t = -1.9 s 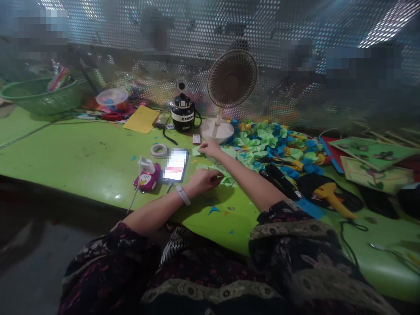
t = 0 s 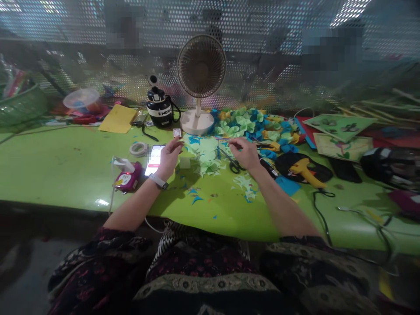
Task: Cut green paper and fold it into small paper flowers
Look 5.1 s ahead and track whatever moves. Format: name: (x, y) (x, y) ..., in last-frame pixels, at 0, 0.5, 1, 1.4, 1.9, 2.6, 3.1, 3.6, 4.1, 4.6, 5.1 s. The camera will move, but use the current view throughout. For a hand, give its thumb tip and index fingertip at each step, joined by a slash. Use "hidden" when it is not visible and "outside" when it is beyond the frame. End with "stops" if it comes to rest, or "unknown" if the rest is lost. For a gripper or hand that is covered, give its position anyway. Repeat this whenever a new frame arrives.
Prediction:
black-handled scissors: (232, 163) (232, 163) (231, 161) (233, 161) (222, 158) (209, 165) (208, 166) stops
small light green paper piece: (180, 143) (180, 147) (186, 162) (187, 156) (193, 154) stops
left hand: (182, 146)/(182, 138) (184, 152)/(182, 144) (186, 167)/(185, 160) (189, 159)/(185, 156) (194, 157)/(188, 153) (198, 160)/(195, 158) (199, 163)/(197, 154) (200, 161)/(199, 161) (198, 157)/(197, 157) (197, 155)/(196, 158) (200, 160)/(199, 162)
right hand: (230, 145)/(226, 144) (224, 152)/(221, 153) (235, 169)/(238, 163) (239, 170)/(241, 170) (222, 165)/(226, 161) (210, 175)/(215, 169) (211, 177)/(215, 171) (207, 177)/(214, 173) (205, 176)/(213, 177) stops

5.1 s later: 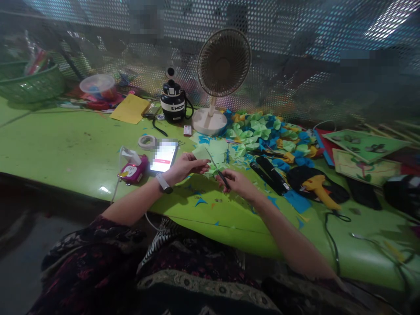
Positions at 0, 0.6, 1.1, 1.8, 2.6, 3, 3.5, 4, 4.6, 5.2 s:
small light green paper piece: (201, 154) (201, 153) (200, 154) (202, 158) (204, 160) stops
left hand: (209, 161)/(208, 163) (208, 162)/(207, 164) (207, 162)/(205, 165) (204, 154)/(201, 158) (206, 157)/(204, 160) (208, 158)/(205, 161) (208, 158)/(205, 164) (205, 156)/(208, 149) stops

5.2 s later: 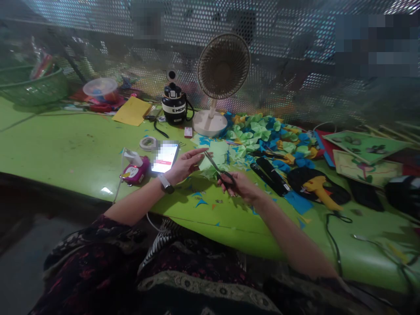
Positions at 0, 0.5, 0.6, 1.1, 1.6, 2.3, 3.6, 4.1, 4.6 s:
black-handled scissors: (219, 172) (241, 163) (240, 162) (239, 163) (239, 167) stops
small light green paper piece: (205, 162) (204, 153) (202, 154) (200, 167) (201, 167) (214, 172) (204, 164) (216, 173) (216, 173)
left hand: (204, 156)/(208, 150) (197, 151)/(201, 147) (197, 153)/(201, 151) (203, 173)/(203, 168) (199, 169)/(201, 170) (210, 172)/(213, 172) (208, 161)/(201, 165) (216, 170)/(219, 173) (217, 178)/(216, 183)
right hand: (218, 176)/(219, 185) (234, 165)/(237, 168) (236, 166)/(240, 169) (239, 167)/(244, 169) (240, 169)/(245, 172) (216, 176)/(218, 179) (224, 169)/(222, 171) (216, 173)/(215, 175) (216, 173)/(215, 176)

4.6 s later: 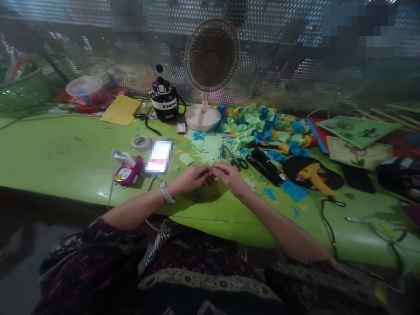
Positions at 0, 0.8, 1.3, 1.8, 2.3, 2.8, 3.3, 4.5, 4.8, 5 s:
small light green paper piece: (211, 168) (215, 167) (214, 171) (211, 171) (206, 162) (203, 157) (205, 157) (206, 159) stops
thin blue pen: (223, 151) (223, 151) (223, 151) (223, 151) (223, 151) (225, 148) (215, 159) (215, 164) stops
left hand: (213, 173)/(212, 178) (213, 180)/(213, 184) (213, 179)/(210, 184) (212, 171)/(212, 175) (206, 158)/(206, 159) (204, 155)/(203, 156) (204, 155)/(205, 155) (205, 157)/(208, 156) (207, 160)/(209, 158) (207, 161)/(209, 159)
right hand: (211, 168)/(211, 171) (211, 172)/(209, 170) (218, 163)/(216, 164) (229, 153)/(227, 154) (236, 147)/(234, 150) (225, 153)/(227, 148) (221, 161)/(221, 158) (216, 167)/(214, 167) stops

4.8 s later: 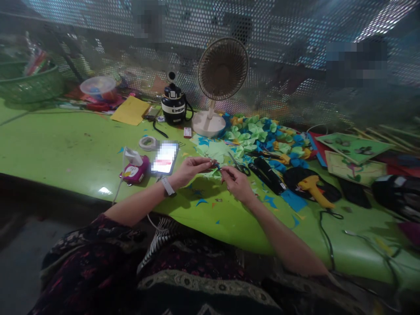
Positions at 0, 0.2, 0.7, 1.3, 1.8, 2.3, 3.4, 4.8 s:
right hand: (221, 172)/(218, 171) (220, 172)/(217, 172) (219, 173)/(216, 173) (216, 176)/(215, 178) (213, 178)/(211, 174) (213, 179)/(212, 175) (217, 175)/(213, 172) (221, 172)/(217, 179)

